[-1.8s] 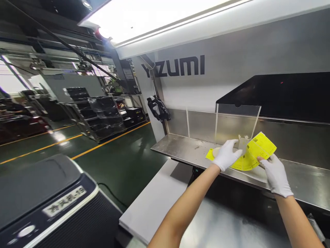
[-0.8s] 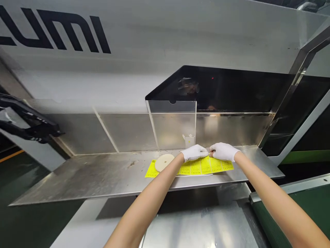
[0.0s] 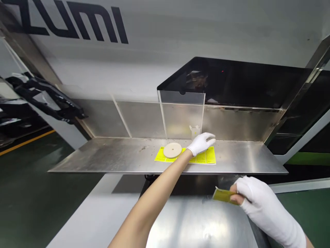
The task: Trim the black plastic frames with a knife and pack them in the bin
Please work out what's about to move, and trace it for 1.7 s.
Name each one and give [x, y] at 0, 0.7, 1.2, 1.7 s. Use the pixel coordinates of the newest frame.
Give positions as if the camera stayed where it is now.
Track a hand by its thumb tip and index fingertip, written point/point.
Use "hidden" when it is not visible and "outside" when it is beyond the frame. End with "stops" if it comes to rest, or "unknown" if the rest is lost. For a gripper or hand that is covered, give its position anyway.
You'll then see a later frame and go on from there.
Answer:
small yellow label: [221, 195] outside hidden hidden
small yellow label: [227, 196] outside hidden hidden
left hand: [216, 141]/[216, 144] outside unknown
right hand: [231, 195]/[232, 201] outside unknown

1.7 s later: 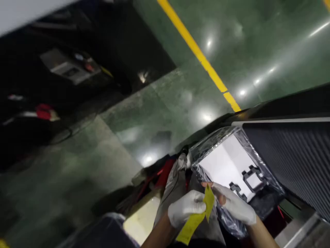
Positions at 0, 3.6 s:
right hand: [219, 204]/[203, 198] [157, 175]/[149, 177]

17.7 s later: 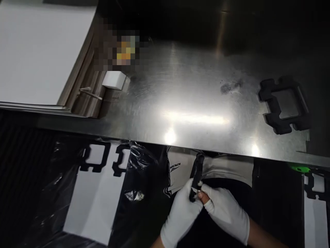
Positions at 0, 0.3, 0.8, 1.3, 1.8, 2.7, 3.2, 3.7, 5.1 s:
black plastic frame: [196, 176] [198, 177] [198, 176] [196, 175] [189, 178] [185, 184] [185, 184] hidden [197, 182]
slim trimming knife: [199, 192] [203, 191] [203, 189] [212, 168] [206, 180] [203, 197] [205, 195] [206, 189] [227, 194]
right hand: [199, 192]/[193, 192] [201, 191]/[197, 193] [202, 190]/[202, 201] [208, 170]/[206, 164] [197, 179]/[195, 177] [204, 197]/[208, 203] [206, 195]/[208, 202] [200, 190]/[202, 194] [215, 192]/[220, 201]

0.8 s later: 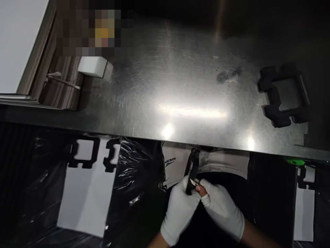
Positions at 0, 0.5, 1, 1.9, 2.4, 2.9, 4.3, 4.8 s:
black plastic frame: [192, 171] [190, 171] [183, 174] [179, 179] [179, 179] hidden [191, 177] [183, 174]
slim trimming knife: [197, 185] [207, 164] [199, 176] [197, 192] [200, 189] [200, 184] [222, 189] [207, 183]
right hand: [196, 185]/[196, 196] [203, 165]/[201, 159] [191, 175]/[189, 172] [198, 192]/[202, 197] [200, 189]/[202, 196] [194, 185]/[196, 188] [209, 188]/[214, 196] [199, 184]/[201, 190]

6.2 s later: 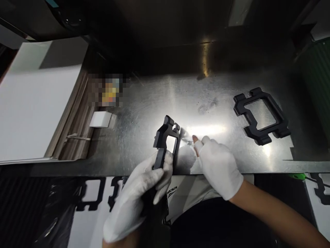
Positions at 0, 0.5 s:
black plastic frame: [167, 152] [136, 191]
slim trimming knife: [192, 143] [210, 141]
left hand: [164, 169]/[172, 172] [84, 221]/[104, 213]
right hand: [198, 147]/[199, 147] [165, 161]/[156, 156]

